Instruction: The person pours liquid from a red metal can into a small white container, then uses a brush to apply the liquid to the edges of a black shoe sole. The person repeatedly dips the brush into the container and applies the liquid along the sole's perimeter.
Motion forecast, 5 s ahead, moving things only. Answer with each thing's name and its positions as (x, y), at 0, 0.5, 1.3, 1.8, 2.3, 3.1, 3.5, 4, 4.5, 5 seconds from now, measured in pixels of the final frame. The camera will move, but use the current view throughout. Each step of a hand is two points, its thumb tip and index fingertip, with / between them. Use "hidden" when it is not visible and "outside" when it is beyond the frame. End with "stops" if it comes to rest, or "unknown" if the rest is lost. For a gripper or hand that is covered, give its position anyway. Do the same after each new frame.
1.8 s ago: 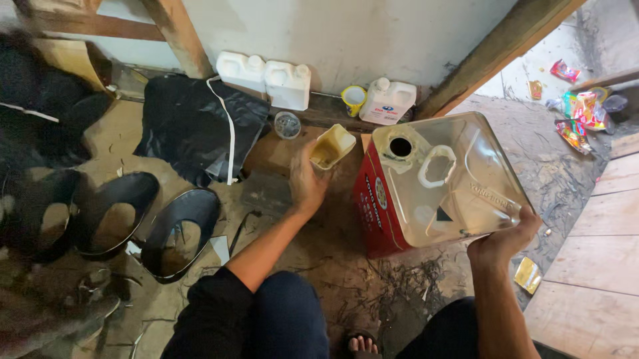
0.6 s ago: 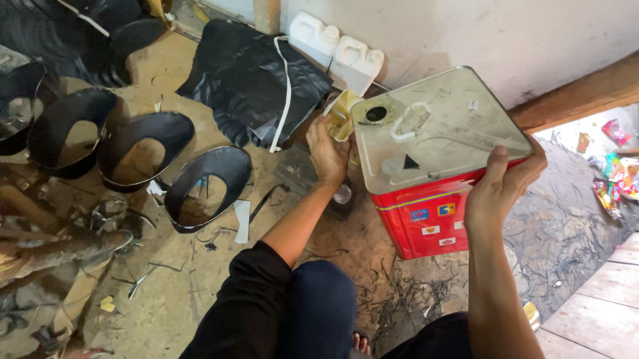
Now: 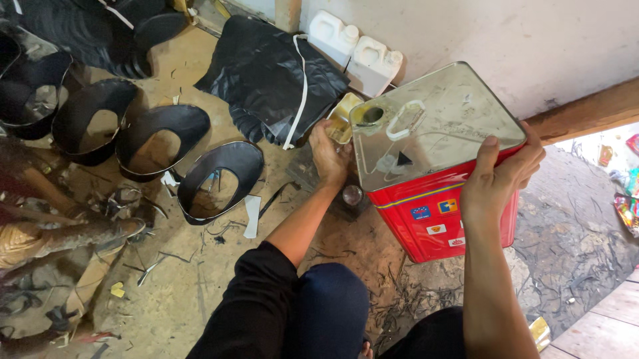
large red metal can: (439, 165) (435, 170) (435, 178) (437, 178) (433, 179) (445, 183) (451, 185) (472, 189) (510, 205) (530, 221)
small white open-top container: (341, 120) (338, 124) (340, 129) (339, 130) (335, 132) (341, 132) (343, 131) (355, 132) (380, 131) (392, 142)
left hand: (348, 146)/(330, 121) (349, 146)/(320, 124) (349, 150)/(320, 128) (349, 149)/(319, 130) (346, 150)/(317, 131) (350, 151)/(321, 131) (353, 153)/(325, 130) (360, 155)/(335, 125) (381, 154)/(360, 118) (387, 160)/(370, 124)
right hand: (490, 140)/(522, 126) (480, 138)/(512, 124) (482, 142)/(515, 128) (475, 143)/(510, 128) (468, 142)/(502, 125) (479, 146)/(515, 131) (487, 150)/(522, 133) (519, 168)/(547, 155) (561, 207)/(583, 196) (574, 224)/(595, 217)

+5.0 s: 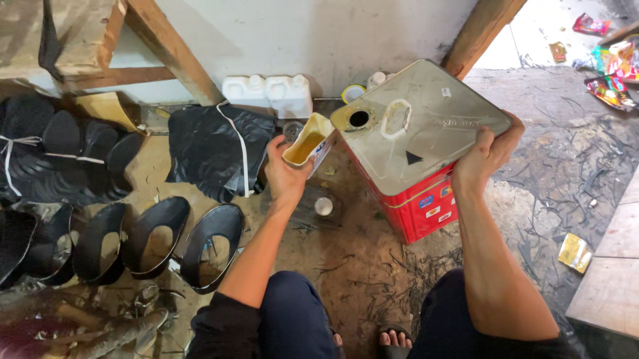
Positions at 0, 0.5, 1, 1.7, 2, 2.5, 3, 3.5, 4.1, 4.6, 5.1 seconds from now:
large red metal can: (419, 150) (447, 168) (464, 178) stops
small white open-top container: (309, 142) (358, 116) (381, 144) (385, 137) (381, 137) (383, 136) (356, 127) (367, 135) (371, 136) (368, 133) (375, 140)
small round can cap: (323, 206) (323, 206) hidden hidden hidden hidden (409, 192) (419, 126) (431, 128) (411, 131) (429, 148)
left hand: (313, 157)/(283, 136) (362, 139)/(322, 103) (384, 175)/(332, 130) (388, 167)/(344, 125) (383, 165)/(340, 124) (388, 165)/(346, 124) (363, 155)/(316, 119) (371, 159)/(331, 123) (375, 160)/(336, 124) (373, 159)/(335, 124) (381, 165)/(344, 128)
right hand: (486, 131)/(502, 116) (538, 149)/(553, 154) (454, 198)/(448, 189) (306, 228)/(306, 223) (311, 222)/(309, 216) (318, 217)/(312, 210) (421, 200)/(405, 184) (410, 142)/(414, 117) (425, 140)/(428, 123) (416, 150)/(416, 133) (437, 158)/(436, 145)

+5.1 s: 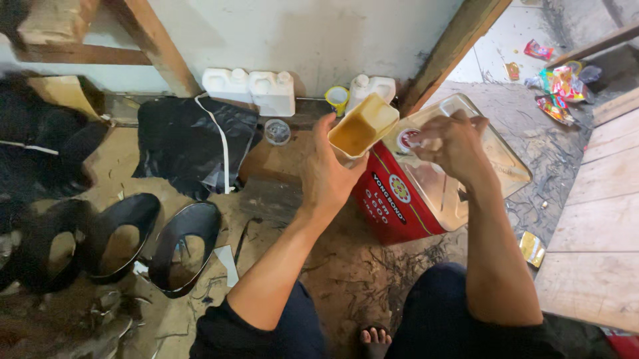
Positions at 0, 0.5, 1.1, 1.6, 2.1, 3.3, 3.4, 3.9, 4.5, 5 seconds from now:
small white open-top container: (362, 128) (363, 127) (366, 125) (451, 127) outside hidden hidden hidden hidden hidden
small round can cap: (409, 141) (418, 131) (408, 140) (453, 144) (520, 150) hidden hidden hidden hidden hidden
left hand: (366, 153)/(333, 114) (368, 151)/(332, 113) (369, 152)/(333, 111) (439, 163)/(414, 104) outside unknown
right hand: (414, 152)/(414, 140) (417, 146)/(418, 130) (412, 154)/(413, 143) (469, 157)/(483, 124) outside unknown

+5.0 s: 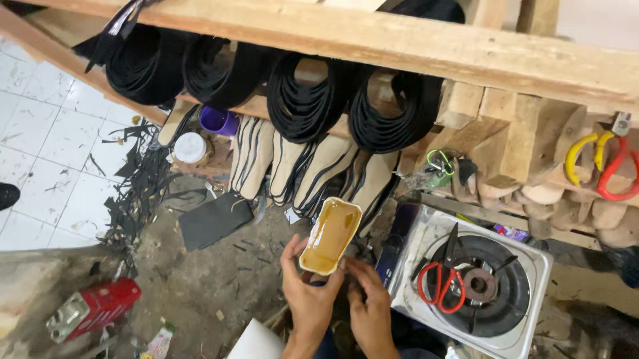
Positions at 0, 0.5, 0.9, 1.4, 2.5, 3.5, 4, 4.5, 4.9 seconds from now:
small white open-top container: (330, 237) (323, 206) (329, 224) (255, 212) (340, 209) (374, 226) (378, 225) (389, 230) (391, 227)
stack of beige black-edged insoles: (374, 184) (374, 184) (374, 184) (374, 184) (374, 184) (374, 184) (374, 184) (378, 180) (365, 172)
left hand: (340, 264)/(295, 237) (326, 235)/(285, 198) (337, 245)/(310, 199) (288, 227)/(271, 180) (356, 228)/(325, 198) (342, 231)/(346, 201) (373, 224)/(356, 188) (381, 225)/(369, 178) (367, 210)/(357, 165)
right hand: (353, 289)/(346, 263) (332, 257)/(332, 234) (329, 260)/(344, 242) (540, 278)/(570, 261) (339, 222)/(363, 221) (362, 236)/(393, 242) (364, 235)/(395, 243) (372, 239)/(404, 250) (375, 237)/(405, 247)

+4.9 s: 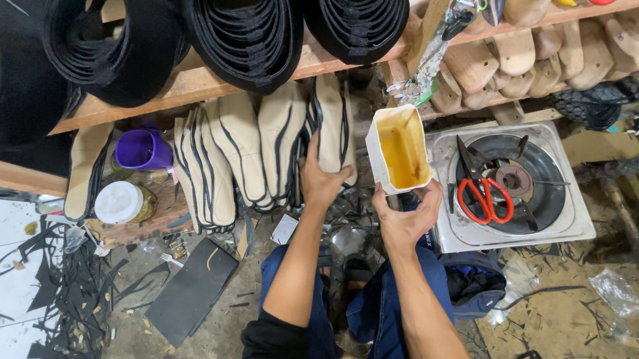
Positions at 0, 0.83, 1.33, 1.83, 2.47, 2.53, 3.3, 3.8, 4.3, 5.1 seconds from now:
small white open-top container: (399, 150) (361, 147) stops
stack of beige black-edged insoles: (332, 125) (319, 126) (319, 124) (316, 126) (316, 124) (312, 138) stops
left hand: (352, 170)/(318, 128) (338, 177)/(311, 132) (322, 158)/(302, 135) (308, 158)/(294, 137) (314, 159)/(299, 137) (311, 158)/(295, 135) (311, 271)/(297, 254) (349, 259)/(343, 240) (342, 254)/(340, 240) (196, 216)/(191, 213)
right hand: (380, 185)/(417, 175) (350, 186)/(381, 165) (411, 168)/(439, 145) (415, 108)/(441, 79) (402, 95)/(444, 65) (403, 95)/(440, 65) (424, 83)/(465, 52) (418, 99)/(457, 57) (419, 74)/(434, 54) (442, 211)/(477, 193)

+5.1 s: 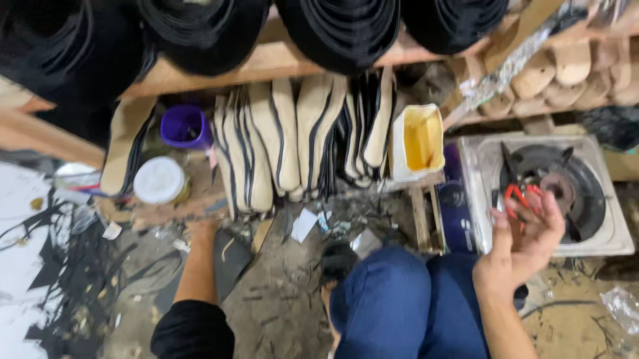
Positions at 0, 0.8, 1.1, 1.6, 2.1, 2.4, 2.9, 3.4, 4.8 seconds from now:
left hand: (217, 204)/(212, 201) (213, 178)/(208, 175) (212, 184)/(207, 181) (209, 189)/(205, 186) (211, 187)/(206, 183) (211, 190)/(205, 186) (209, 193)/(204, 188) (211, 196)/(205, 190) (195, 205)/(188, 198)
right hand: (502, 215)/(543, 199) (493, 214)/(521, 196) (492, 213)/(516, 197) (493, 216)/(507, 205) (492, 217)/(501, 210) (494, 216)/(499, 214) (493, 215)/(494, 216) (495, 217)/(495, 219) (488, 214)/(489, 215)

